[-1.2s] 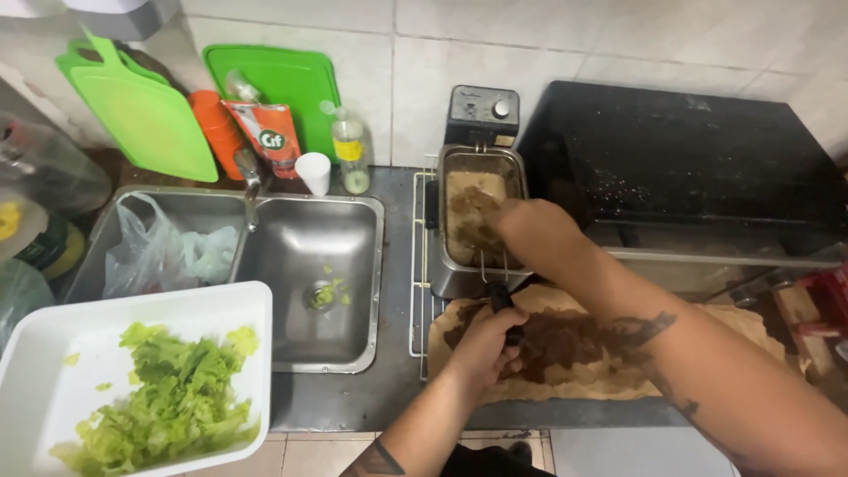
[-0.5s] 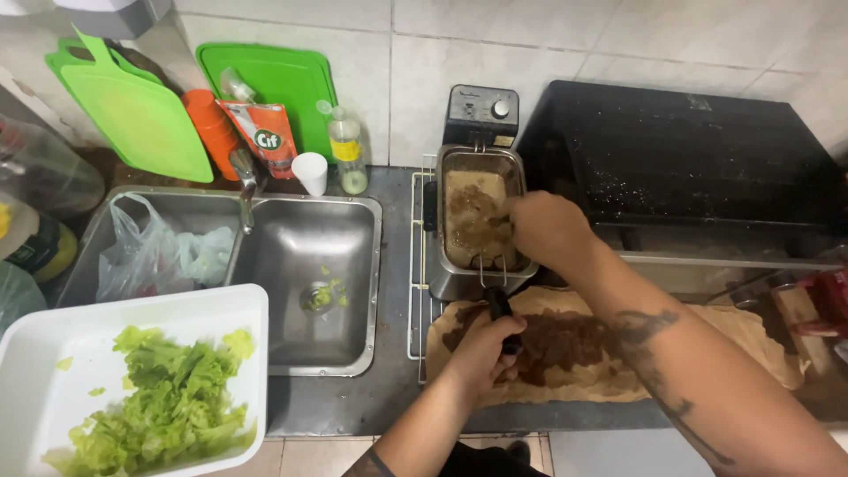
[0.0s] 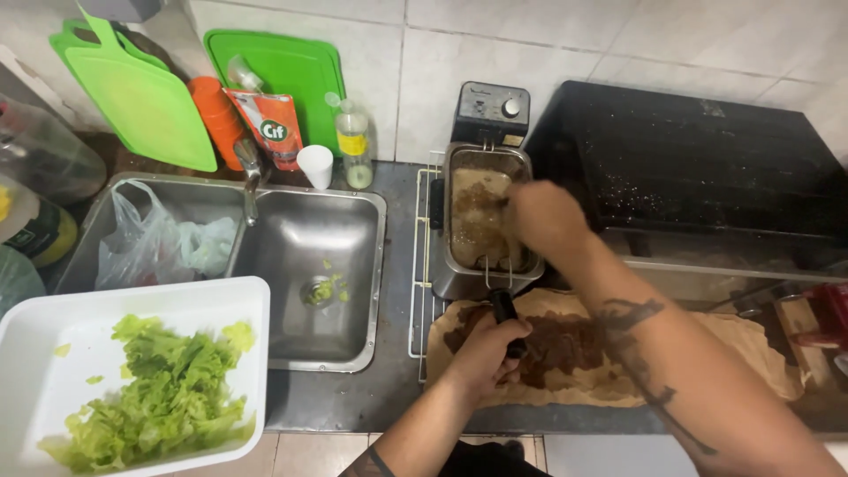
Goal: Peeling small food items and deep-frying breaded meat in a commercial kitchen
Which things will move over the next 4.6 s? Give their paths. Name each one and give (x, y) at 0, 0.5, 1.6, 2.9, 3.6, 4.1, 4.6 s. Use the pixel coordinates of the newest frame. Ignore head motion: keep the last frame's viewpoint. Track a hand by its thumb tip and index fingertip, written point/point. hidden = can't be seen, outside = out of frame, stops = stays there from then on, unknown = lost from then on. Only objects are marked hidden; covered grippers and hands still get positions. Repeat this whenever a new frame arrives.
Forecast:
black-handled metal fork: (501, 204) (501, 198) (500, 231) (519, 227) (538, 236) (507, 242) hidden
right hand: (514, 211)/(516, 208) (503, 205)/(501, 184) (524, 227)/(513, 232) (536, 222)/(540, 232) (542, 250)/(534, 246) (521, 248)/(518, 241) (520, 222)/(525, 230)

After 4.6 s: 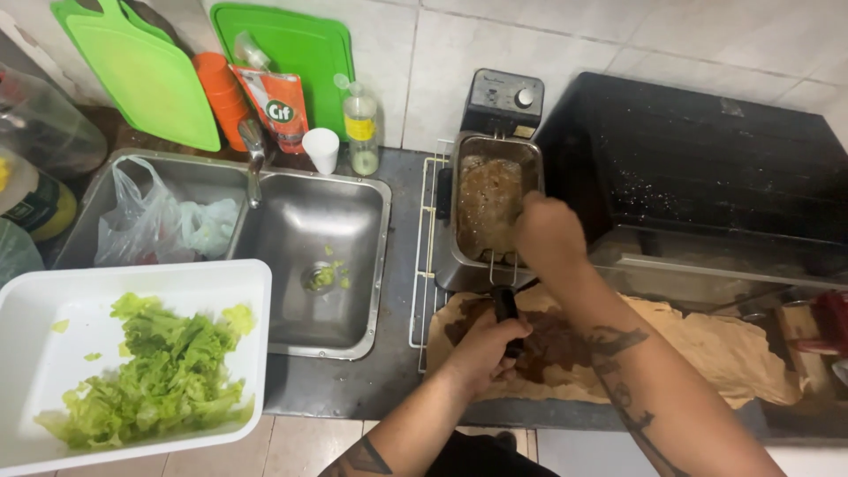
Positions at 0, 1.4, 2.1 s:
black-handled metal fork: hidden (589, 294) (603, 388)
left hand: (530, 326)/(522, 326) (503, 279)/(507, 311) (475, 370)/(476, 375)
right hand: (526, 215)/(531, 224) (616, 342)/(617, 319) (646, 469)/(658, 453)

